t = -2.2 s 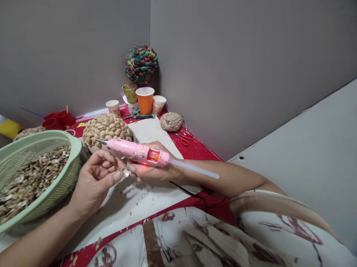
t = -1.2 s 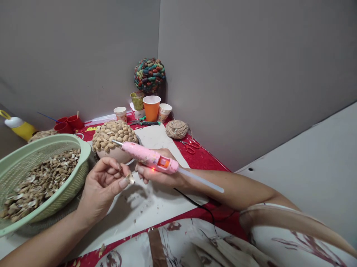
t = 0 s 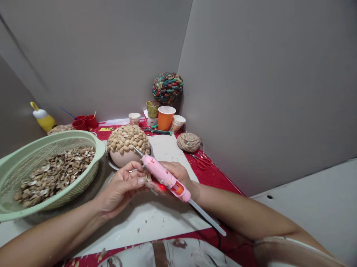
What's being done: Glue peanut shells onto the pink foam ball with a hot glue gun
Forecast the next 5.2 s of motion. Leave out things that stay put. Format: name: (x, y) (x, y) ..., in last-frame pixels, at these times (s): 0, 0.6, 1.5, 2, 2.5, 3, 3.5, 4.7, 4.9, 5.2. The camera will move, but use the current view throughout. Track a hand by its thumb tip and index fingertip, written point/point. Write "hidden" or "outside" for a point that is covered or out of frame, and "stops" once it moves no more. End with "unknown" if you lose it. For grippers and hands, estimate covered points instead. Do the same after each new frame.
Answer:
pink hot glue gun: (164, 177) (175, 153) (171, 184) (171, 183) (171, 183) (169, 181) (169, 181) (168, 155) (167, 150) (162, 160)
peanut shell piece: (148, 179) (143, 168) (137, 158) (137, 159) (138, 161) (138, 160) (137, 158) (136, 152) (132, 149) (130, 147)
left hand: (147, 179)/(147, 166) (143, 170)/(131, 165) (136, 163)/(125, 158) (136, 163)/(127, 160) (137, 164)/(127, 162) (136, 164)/(126, 160) (137, 161)/(125, 157) (135, 155)/(125, 151) (131, 151)/(122, 148) (131, 150)/(122, 146)
right hand: (147, 184)/(151, 180) (163, 158)/(163, 166) (159, 193)/(173, 188) (157, 189)/(173, 186) (158, 186)/(173, 185) stops

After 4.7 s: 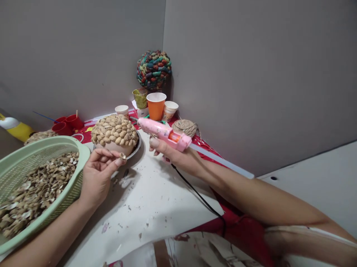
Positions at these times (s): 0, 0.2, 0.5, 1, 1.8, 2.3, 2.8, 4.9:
pink hot glue gun: (158, 155) (157, 150) (153, 162) (151, 164) (151, 167) (151, 168) (151, 168) hidden
peanut shell piece: (123, 156) (117, 154) (114, 152) (115, 153) (113, 152) (113, 152) (117, 154) (77, 154)
left hand: (122, 160)/(110, 157) (115, 157)/(105, 154) (114, 156)/(104, 152) (115, 156)/(104, 153) (113, 156)/(102, 153) (113, 156)/(102, 152) (118, 158)/(107, 153) (76, 160)/(51, 159)

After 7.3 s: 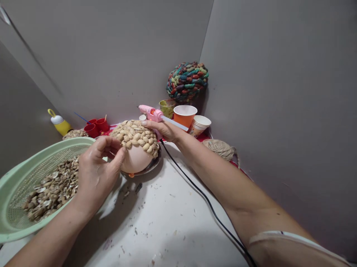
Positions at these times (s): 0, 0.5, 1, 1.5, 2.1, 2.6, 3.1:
left hand: (124, 149)/(122, 147) (125, 149)/(124, 148) (127, 152)/(129, 151) (121, 157)/(125, 151) (124, 155)/(125, 149) (123, 156)/(126, 150) (122, 153)/(105, 128)

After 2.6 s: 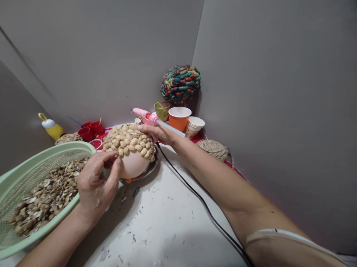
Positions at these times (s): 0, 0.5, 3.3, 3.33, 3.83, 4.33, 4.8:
pink hot glue gun: (146, 117) (146, 118) (147, 117) (148, 118) (147, 121) (147, 122) (163, 105)
left hand: (119, 161)/(121, 155) (117, 158)/(99, 133) (68, 184)/(36, 159) (67, 185)/(37, 160) (46, 184)/(35, 153) (73, 184)/(74, 169) (80, 190)/(87, 169)
right hand: (136, 129)/(129, 114) (136, 129)/(130, 114) (137, 127)/(135, 111) (136, 128)/(135, 112) (135, 131)/(133, 118) (135, 128)/(139, 127) (147, 109)/(150, 116)

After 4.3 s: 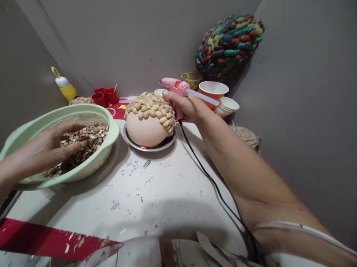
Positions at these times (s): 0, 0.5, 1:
pink hot glue gun: (176, 87) (202, 66) (232, 40)
left hand: (88, 143)/(87, 130) (93, 150)/(99, 133) (76, 142)/(80, 143)
right hand: (160, 93)/(162, 94) (180, 70)/(180, 81) (188, 64)/(202, 67)

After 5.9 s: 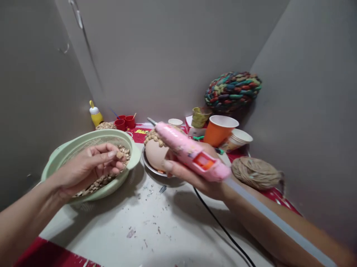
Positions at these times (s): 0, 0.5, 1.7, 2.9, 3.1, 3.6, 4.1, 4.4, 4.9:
pink hot glue gun: (190, 152) (178, 149) (185, 143) (171, 155) (168, 155) (205, 148) (170, 153) (165, 158) (154, 172)
peanut shell piece: (120, 155) (159, 164) (160, 159) (159, 165) (157, 162) (153, 153) (160, 165) hidden hidden
left hand: (120, 154)/(118, 155) (161, 161)/(158, 161) (162, 163)/(158, 154) (159, 167)/(152, 153) (156, 167)/(146, 152) (155, 155)/(142, 142) (159, 162)/(150, 145) (161, 165)/(149, 148) (157, 173)/(146, 152)
right hand: (163, 162)/(171, 166) (160, 165)/(168, 169) (167, 158)/(173, 163) (162, 171)/(170, 169) (164, 173)/(172, 167) (180, 161)/(191, 165) (160, 172)/(171, 166) (164, 171)/(175, 169) (166, 164)/(160, 165)

